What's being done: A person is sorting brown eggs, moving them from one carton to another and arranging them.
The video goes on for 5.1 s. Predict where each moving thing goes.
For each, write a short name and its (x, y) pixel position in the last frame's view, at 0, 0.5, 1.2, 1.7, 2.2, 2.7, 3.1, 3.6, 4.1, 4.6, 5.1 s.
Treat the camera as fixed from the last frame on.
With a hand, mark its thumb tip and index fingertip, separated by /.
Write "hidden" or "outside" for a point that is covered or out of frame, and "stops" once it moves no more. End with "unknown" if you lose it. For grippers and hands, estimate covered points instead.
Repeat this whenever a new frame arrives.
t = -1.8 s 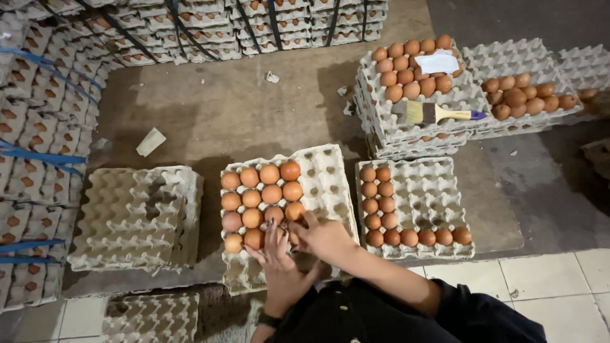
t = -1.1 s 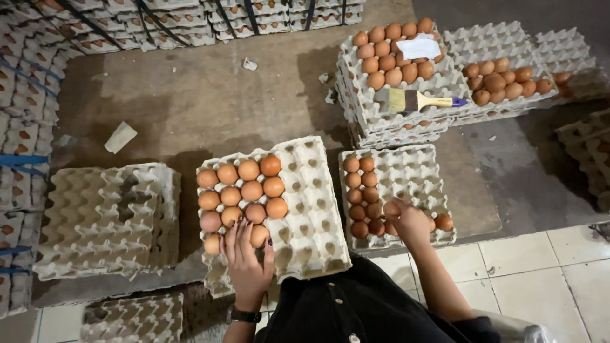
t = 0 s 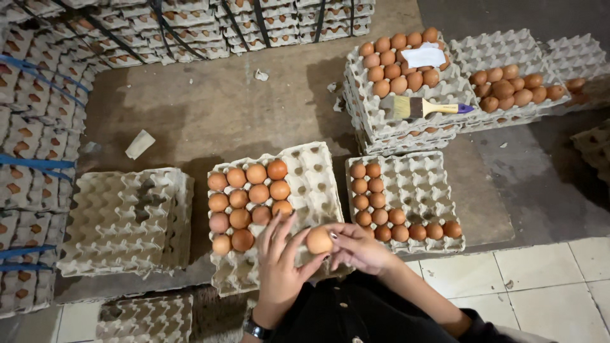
brown egg: (319, 241) (420, 213) (412, 215) stops
brown egg: (242, 240) (238, 241) (267, 234) (350, 247) (431, 217) stops
pale brown egg: (221, 245) (221, 245) (221, 245) (221, 245) (217, 243) (222, 243) (352, 241) (453, 207) (445, 213) stops
left hand: (326, 255)/(309, 228) (251, 251)/(227, 235) (279, 243)/(257, 226) (351, 268)/(336, 230) (226, 246)/(200, 234) (232, 250)/(215, 235) (354, 253)/(348, 228) (317, 247)/(310, 225) (315, 247)/(306, 228) (316, 247)/(306, 235) (313, 255)/(305, 238)
right hand: (333, 239)/(316, 230) (415, 218)/(425, 205) (418, 221)/(411, 211) (350, 254)/(341, 238) (431, 217)/(432, 209) (411, 218)/(408, 207) (363, 237)/(348, 223) (448, 211)/(455, 203) (445, 212)/(440, 208) (398, 216)/(406, 204) (285, 222)/(283, 197)

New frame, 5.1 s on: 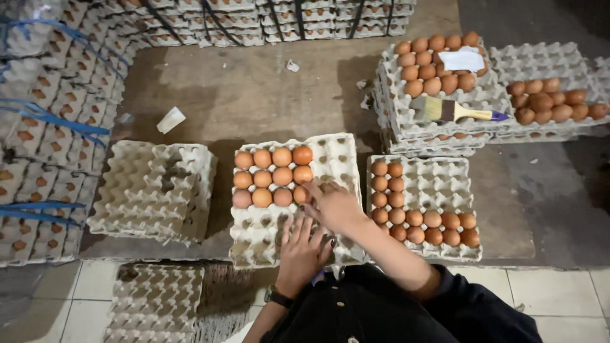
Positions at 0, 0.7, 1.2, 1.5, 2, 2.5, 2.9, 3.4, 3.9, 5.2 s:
brown egg: (302, 194) (361, 179) (418, 189) (417, 198) stops
brown egg: (302, 174) (302, 174) (302, 174) (302, 174) (302, 174) (302, 174) (302, 174) (302, 176) (344, 169) (429, 203)
right hand: (306, 207)/(306, 183) (372, 178)/(357, 171) (427, 193)/(430, 192) (416, 204)/(425, 192) (405, 211)/(412, 197) (391, 217)/(406, 197) (372, 183)/(366, 169) (301, 187)/(306, 167) (348, 173)/(346, 167) (431, 212)/(433, 197)

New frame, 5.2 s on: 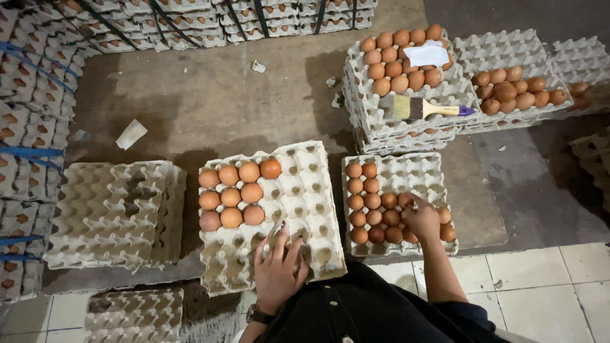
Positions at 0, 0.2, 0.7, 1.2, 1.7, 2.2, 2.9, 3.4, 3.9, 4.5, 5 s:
dark brown egg: (271, 169) (271, 169) (271, 170) (405, 175) (424, 198) stops
pinkish brown egg: (254, 214) (254, 214) (254, 214) (254, 214) (254, 214) (255, 214) (282, 219) (416, 204) (441, 200) stops
left hand: (302, 259)/(301, 240) (302, 258)/(301, 240) (306, 260)/(302, 241) (302, 260)/(302, 240) (306, 259)/(304, 238) (266, 229)/(246, 212) (284, 224)/(269, 212) (312, 236)/(306, 217) (309, 233)/(298, 212) (297, 233)/(296, 214) (242, 222)/(220, 212)
right hand: (409, 209)/(410, 194) (386, 193)/(383, 175) (279, 181)/(264, 164) (396, 178)/(412, 164) (412, 213)/(431, 190) (395, 204)/(420, 193) (392, 219)/(390, 200) (407, 203)/(406, 197) (440, 202)/(438, 194) (311, 222)/(304, 191) (310, 226)/(303, 203)

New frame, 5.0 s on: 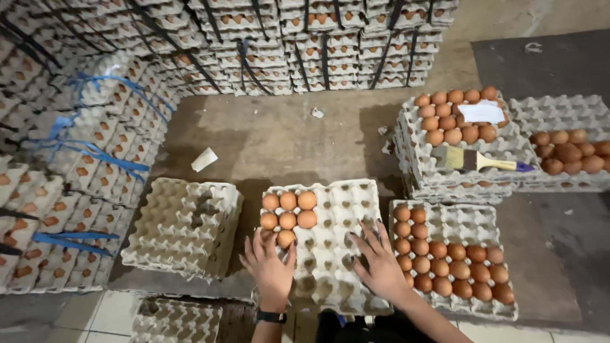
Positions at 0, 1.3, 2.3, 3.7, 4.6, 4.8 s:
brown egg: (285, 238) (360, 262) (436, 233) hidden (433, 232) (433, 232)
pinkish brown egg: (265, 236) (265, 236) (265, 240) (425, 207) (431, 216) (431, 216)
left hand: (292, 246)/(274, 234) (364, 272)/(348, 253) (274, 245)/(260, 233) (262, 257)/(278, 259) (251, 298)/(262, 283) (255, 318)/(269, 301)
right hand: (355, 259)/(351, 236) (381, 264)/(364, 249) (430, 235)/(425, 223) (420, 201)/(421, 190) (306, 230)/(301, 210) (307, 227)/(302, 207)

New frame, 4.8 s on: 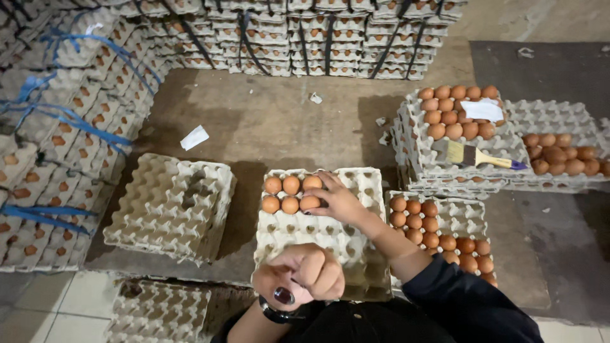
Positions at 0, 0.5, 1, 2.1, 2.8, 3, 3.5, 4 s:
brown egg: (310, 204) (313, 205) (418, 191) (458, 218) (444, 208) (439, 210) (444, 209) (444, 211)
brown egg: (312, 184) (315, 186) hidden hidden (441, 225) stops
left hand: (290, 300)/(298, 283) (330, 291)/(331, 293) (420, 320)/(411, 320) (439, 274)/(450, 251) (392, 259)/(387, 234) (394, 259)/(387, 234) (393, 260)/(388, 236) (390, 264)/(389, 241)
right hand: (309, 212)/(306, 192) (313, 216)/(309, 195) (415, 200)/(409, 188) (451, 220)/(458, 215) (437, 230)/(435, 213) (439, 228)/(432, 225) (438, 228)/(439, 206) (444, 233)/(445, 215)

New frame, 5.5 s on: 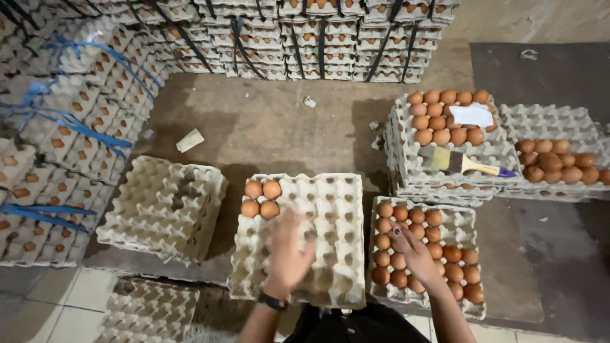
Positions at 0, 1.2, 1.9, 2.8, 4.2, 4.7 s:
brown egg: (250, 208) (360, 255) (449, 235) stops
brown egg: (270, 209) (270, 209) (268, 208) (419, 227) (454, 221) (454, 221)
brown egg: (254, 189) (254, 189) (254, 189) (254, 189) (254, 193) (299, 213)
left hand: (312, 235)/(306, 215) (347, 270)/(343, 230) (278, 214)/(262, 202) (331, 236)/(315, 211) (250, 206)/(257, 187) (297, 230)/(287, 201)
right hand: (397, 238)/(395, 223) (359, 271)/(362, 242) (442, 239)/(456, 233) (418, 232)/(421, 220) (446, 255)/(451, 241) (415, 252)/(413, 233)

